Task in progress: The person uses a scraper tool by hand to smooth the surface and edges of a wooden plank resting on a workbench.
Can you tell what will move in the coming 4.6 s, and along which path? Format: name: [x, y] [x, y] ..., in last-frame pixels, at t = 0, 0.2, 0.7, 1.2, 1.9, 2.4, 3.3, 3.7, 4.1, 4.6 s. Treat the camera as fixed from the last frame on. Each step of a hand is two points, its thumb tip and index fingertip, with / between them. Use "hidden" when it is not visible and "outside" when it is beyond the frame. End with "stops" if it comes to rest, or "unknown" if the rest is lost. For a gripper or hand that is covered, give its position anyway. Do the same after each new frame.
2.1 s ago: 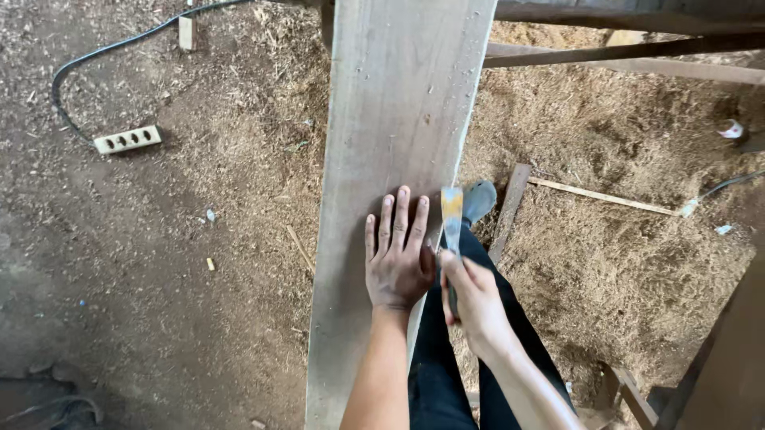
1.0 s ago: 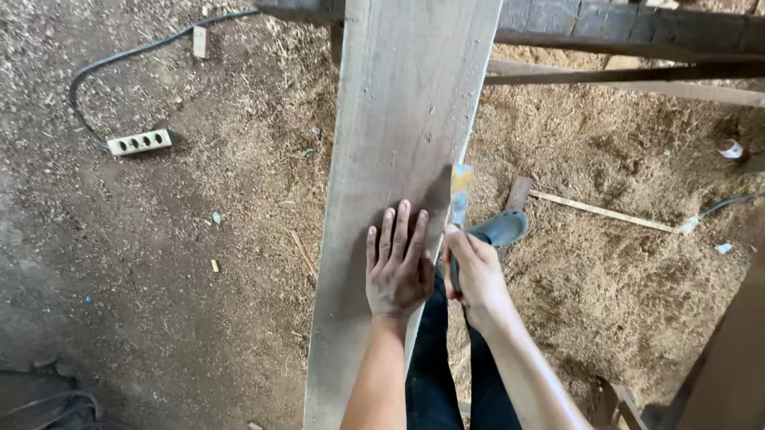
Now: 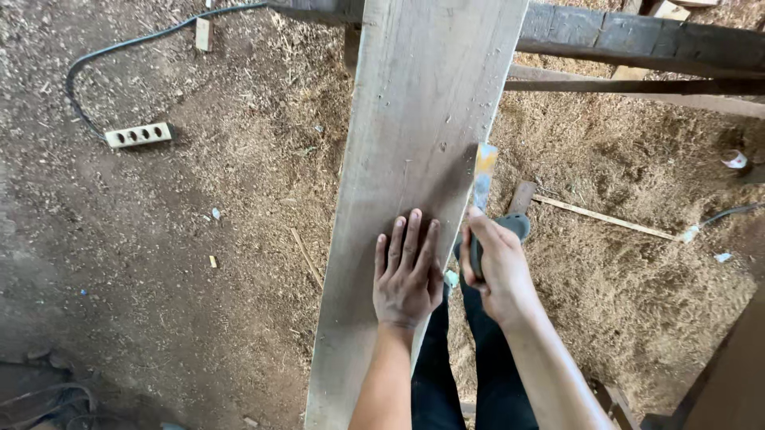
metal scraper with yellow-stained blade and dark handle: [479, 201] [471, 252] [466, 239] [463, 275] [453, 278] [467, 231] [454, 245] [444, 279] [450, 290] [457, 295]
left hand: [431, 258]/[432, 220] [433, 255]/[434, 218] [430, 251]/[431, 215] [429, 251]/[433, 211] [435, 245]/[433, 205] [433, 246]/[434, 208] [422, 240]/[424, 201] [425, 240]/[424, 201] [428, 247]/[425, 208] [432, 251]/[424, 211]
right hand: [475, 226]/[464, 254] [470, 250]/[459, 277] [465, 263]/[458, 291] [461, 279]/[455, 308] [454, 277]/[447, 308] [463, 257]/[453, 286] [450, 268]/[439, 287] [439, 291]/[431, 313] [448, 301]/[442, 324] [455, 304]/[447, 325]

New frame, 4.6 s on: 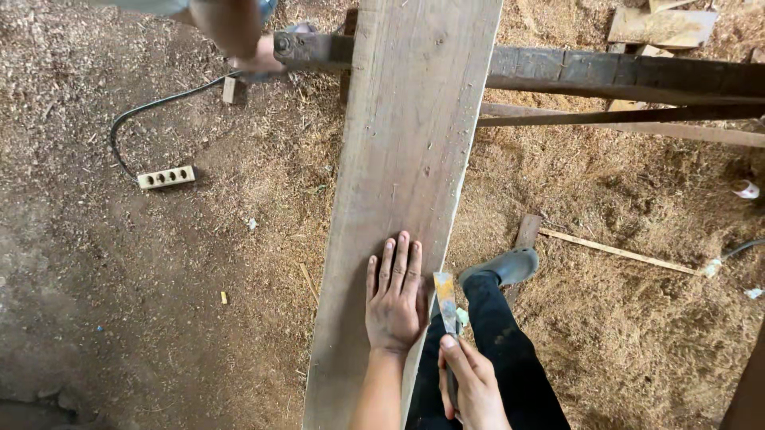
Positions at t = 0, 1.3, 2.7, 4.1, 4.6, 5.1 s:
metal scraper with yellow-stained blade and dark handle: [449, 327] [449, 280] [454, 277] [443, 283] [449, 287] [449, 288]
left hand: [422, 281]/[413, 242] [414, 278]/[412, 240] [415, 267]/[414, 228] [416, 267]/[413, 231] [415, 272]/[414, 237] [413, 293]/[413, 260]
right hand: [447, 336]/[441, 359] [446, 303]/[440, 326] [457, 285]/[447, 306] [443, 290]/[434, 311] [448, 295]/[441, 322] [451, 297]/[441, 322]

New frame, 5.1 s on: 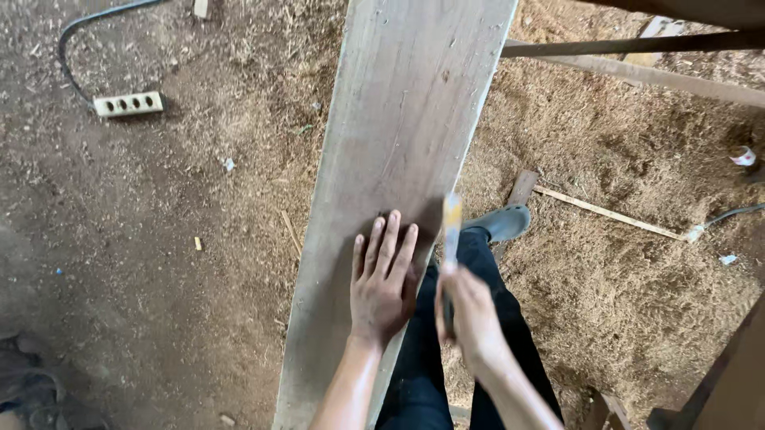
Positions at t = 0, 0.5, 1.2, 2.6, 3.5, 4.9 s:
metal scraper with yellow-stained blade and dark handle: [449, 254] [452, 253] [446, 261] [434, 302] [441, 296] [457, 238]
right hand: [450, 265]/[437, 290] [447, 274]/[438, 306] [441, 284]/[433, 314] [433, 289]/[431, 321] [438, 287]/[438, 317] [443, 253]/[442, 283]

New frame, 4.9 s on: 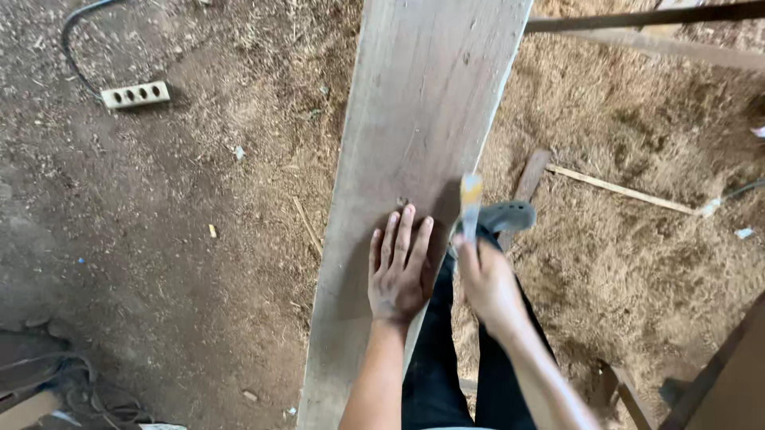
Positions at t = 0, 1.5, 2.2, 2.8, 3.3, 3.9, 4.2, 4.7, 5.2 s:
metal scraper with yellow-stained blade and dark handle: [469, 231] [474, 231] [470, 228] [464, 253] [470, 240] [472, 238] [454, 248] [461, 281] [461, 261]
left hand: [425, 257]/[427, 224] [425, 269]/[410, 234] [427, 268]/[413, 233] [429, 268]/[416, 233] [429, 268]/[416, 232] [424, 265]/[414, 230] [413, 261]/[408, 225] [427, 263]/[428, 228] [428, 275]/[426, 240]
right hand: [455, 246]/[455, 276] [458, 248]/[457, 276] [457, 246]/[453, 272] [459, 255]/[455, 282] [461, 252]/[457, 283] [456, 270]/[452, 297] [445, 273]/[444, 303] [455, 277]/[454, 307] [454, 284]/[453, 315]

